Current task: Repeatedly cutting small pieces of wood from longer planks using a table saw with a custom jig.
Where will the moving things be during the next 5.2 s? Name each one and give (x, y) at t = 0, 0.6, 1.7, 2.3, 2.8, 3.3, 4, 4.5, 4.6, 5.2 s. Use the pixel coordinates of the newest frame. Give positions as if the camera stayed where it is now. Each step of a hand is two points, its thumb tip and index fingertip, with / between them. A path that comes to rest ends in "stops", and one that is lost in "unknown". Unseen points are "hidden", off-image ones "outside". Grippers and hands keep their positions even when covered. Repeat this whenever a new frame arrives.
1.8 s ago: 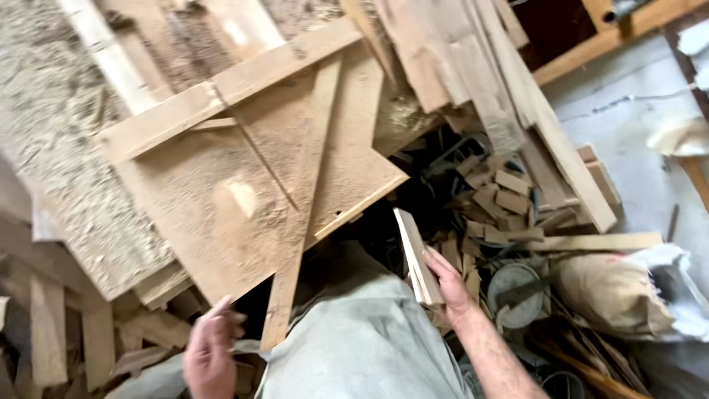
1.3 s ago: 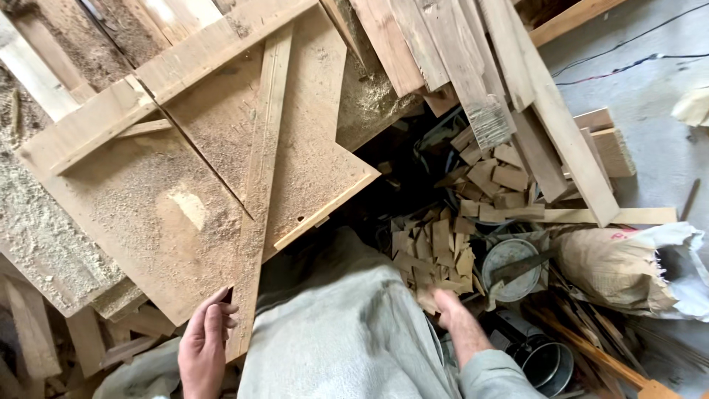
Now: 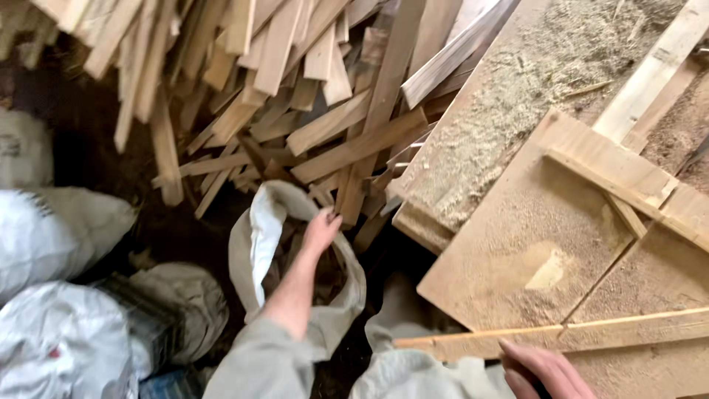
wooden crosscut sled jig: (620, 277) (620, 277) (620, 277) (620, 277) (620, 277) (624, 281) (679, 212) (637, 283) (642, 286) (642, 286)
grey-brown plank with a pointed end: (360, 146) (343, 137) (600, 144) (565, 129) (573, 128) (571, 127) (629, 47) (576, 125) (583, 126) (657, 185)
left hand: (339, 219)/(332, 211) (348, 152)/(341, 128) (557, 137)/(539, 135) (615, 200)/(658, 171) (626, 186)/(662, 171) (599, 206)/(649, 173) (649, 130)/outside (589, 204)/(657, 164) (599, 183)/(638, 157) outside
right hand: (509, 372)/(504, 343) (543, 378)/(537, 363) (683, 233)/(702, 218) (672, 214)/(683, 203) (676, 212)/(678, 205) (700, 253)/outside outside (668, 201)/(683, 208) outside outside

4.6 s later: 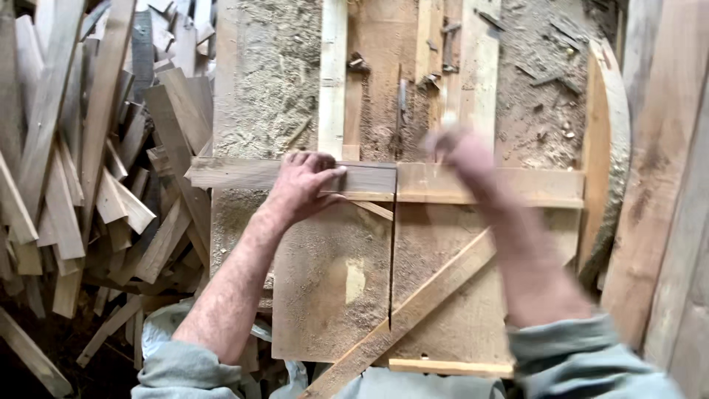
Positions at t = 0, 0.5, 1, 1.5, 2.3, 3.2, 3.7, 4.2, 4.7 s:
wooden crosscut sled jig: (410, 260) (410, 260) (408, 258) (409, 197) (410, 276) (409, 232) (409, 212) (408, 273) (408, 273)
grey-brown plank with a pointed end: (291, 175) (381, 180) (386, 175) (389, 109) (432, 190) (426, 149) (427, 124) (475, 216) (375, 312)
short cut wood block: hidden hidden hidden hidden (371, 320) (371, 320) (371, 320) (371, 320) (360, 332)
left hand: (340, 203)/(347, 173) (446, 198)/(435, 183) (343, 202)/(351, 165) (340, 137)/(348, 107) (429, 213)/(437, 192) (342, 176)/(341, 157) (340, 144)/(335, 141) (399, 193)/(363, 177) (315, 306)/(319, 319)
right hand: (448, 138)/(447, 142) (593, 185)/(593, 174) (445, 193)/(444, 163) (443, 134)/(445, 99) (452, 282)/(453, 273) (444, 167)/(428, 135) (435, 143)/(428, 111) (502, 223)/(493, 213) (388, 320)/(391, 313)

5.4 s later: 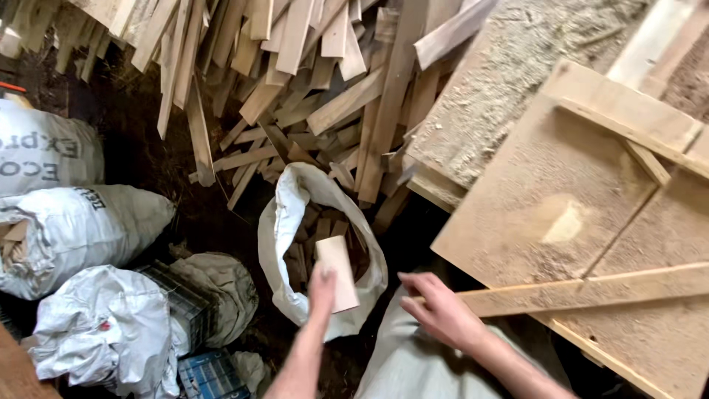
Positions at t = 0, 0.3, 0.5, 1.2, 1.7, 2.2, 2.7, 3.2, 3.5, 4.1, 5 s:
wooden crosscut sled jig: (631, 233) (631, 233) (631, 233) (631, 233) (631, 233) (631, 233) (631, 233) (631, 233) (631, 233) (672, 172) (633, 238)
long plank with a dark knot: (394, 83) (394, 83) (394, 83) (315, 21) (448, 104) (552, 79) (499, 28) (501, 43) (515, 40) outside (516, 48)
left hand: (331, 269)/(320, 261) (346, 196)/(342, 193) (391, 141)/(371, 127) (326, 71)/(326, 53) (445, 128)/(435, 109) (488, 81)/(479, 71) (476, 49)/(465, 49) (593, 159)/(650, 119) (595, 151)/(658, 118) (639, 93)/(700, 52) (602, 167)/(644, 132)
right hand: (403, 299)/(399, 277) (440, 293)/(438, 278) unknown

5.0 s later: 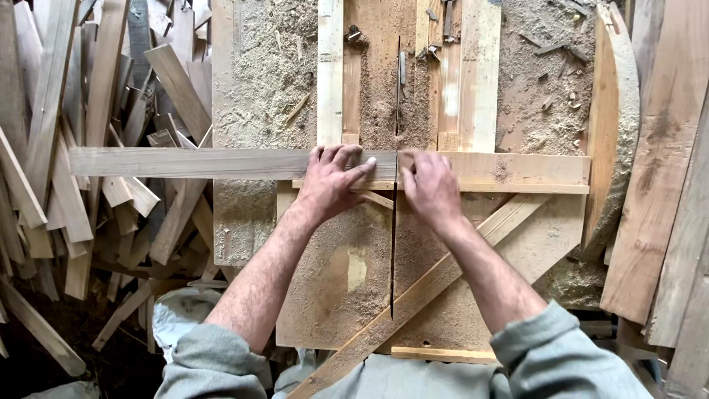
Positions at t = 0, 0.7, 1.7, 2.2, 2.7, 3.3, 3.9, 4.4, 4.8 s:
wooden crosscut sled jig: (411, 249) (411, 249) (411, 249) (409, 196) (410, 203) (409, 246) (409, 246) (409, 246) (408, 204)
long plank with a dark knot: (233, 164) (254, 163) (319, 166) (306, 109) (310, 116) (278, 159) (343, 167) (353, 169) (353, 122)
left hand: (365, 204)/(371, 168) (398, 195)/(401, 162) (353, 203)/(357, 158) (337, 141)/(350, 108) (336, 143)/(348, 117) (351, 185)/(357, 163) (429, 189)/(429, 167) (419, 207)/(423, 177) (341, 152)/(349, 119)
right hand: (405, 172)/(404, 155) (617, 110)/(615, 95) (449, 191)/(443, 155) (466, 128)/(446, 96) (450, 131)/(446, 97) (401, 278)/(400, 282) (445, 300)/(439, 284) (430, 198)/(428, 156) (448, 141)/(427, 110)

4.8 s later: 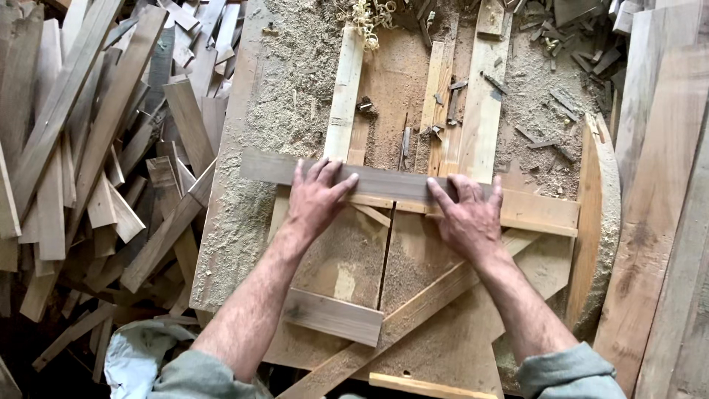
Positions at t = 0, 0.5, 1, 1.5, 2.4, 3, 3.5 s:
wooden crosscut sled jig: (402, 268) (403, 273) (399, 325) (399, 325) (405, 249) (399, 322) (399, 322)
long plank with a dark knot: (360, 181) (360, 182) (365, 230) (404, 239) (403, 166) (369, 351) (308, 366)
short cut wood block: (332, 317) (332, 317) (332, 317) (332, 317) (332, 317) (332, 317) (316, 382)
short cut wood block: hidden hidden (364, 362) (372, 358) (372, 358) (372, 358) (304, 365)
short cut wood block: hidden hidden hidden hidden hidden (314, 384) (296, 379)
left hand: (344, 206)/(357, 178) (340, 207)/(356, 180) (395, 256)/(401, 232) (414, 268)/(422, 242) (360, 187)/(361, 160) (302, 394)/(304, 390) (284, 371)/(288, 369)
right hand: (448, 212)/(432, 181) (431, 203)/(435, 174) (399, 352)/(403, 341) (435, 266)/(437, 231) (439, 184)/(442, 160) (373, 344)/(380, 340) (306, 383)/(313, 357)

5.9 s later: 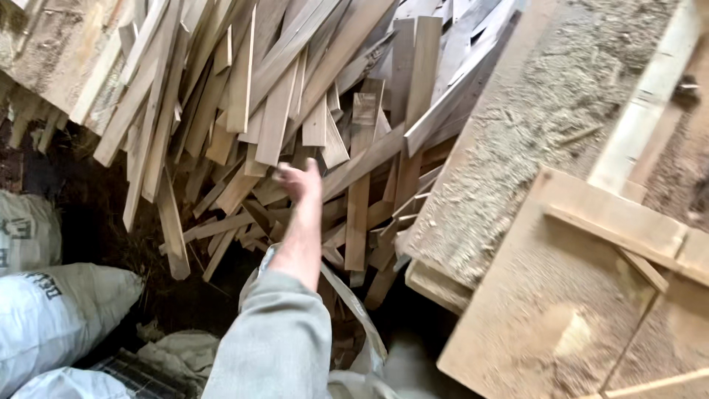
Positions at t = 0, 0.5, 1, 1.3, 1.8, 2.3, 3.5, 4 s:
pale medium-length plank: (280, 100) (290, 79) (478, 318) outside (512, 286) (540, 258) (548, 163) (538, 165)
left hand: (312, 162)/(287, 168) (308, 158)/(275, 153) (490, 389)/(513, 376) outside (457, 253)/(447, 229) (503, 246)/(482, 214) (582, 245)/(636, 204) (584, 238)/(633, 210)

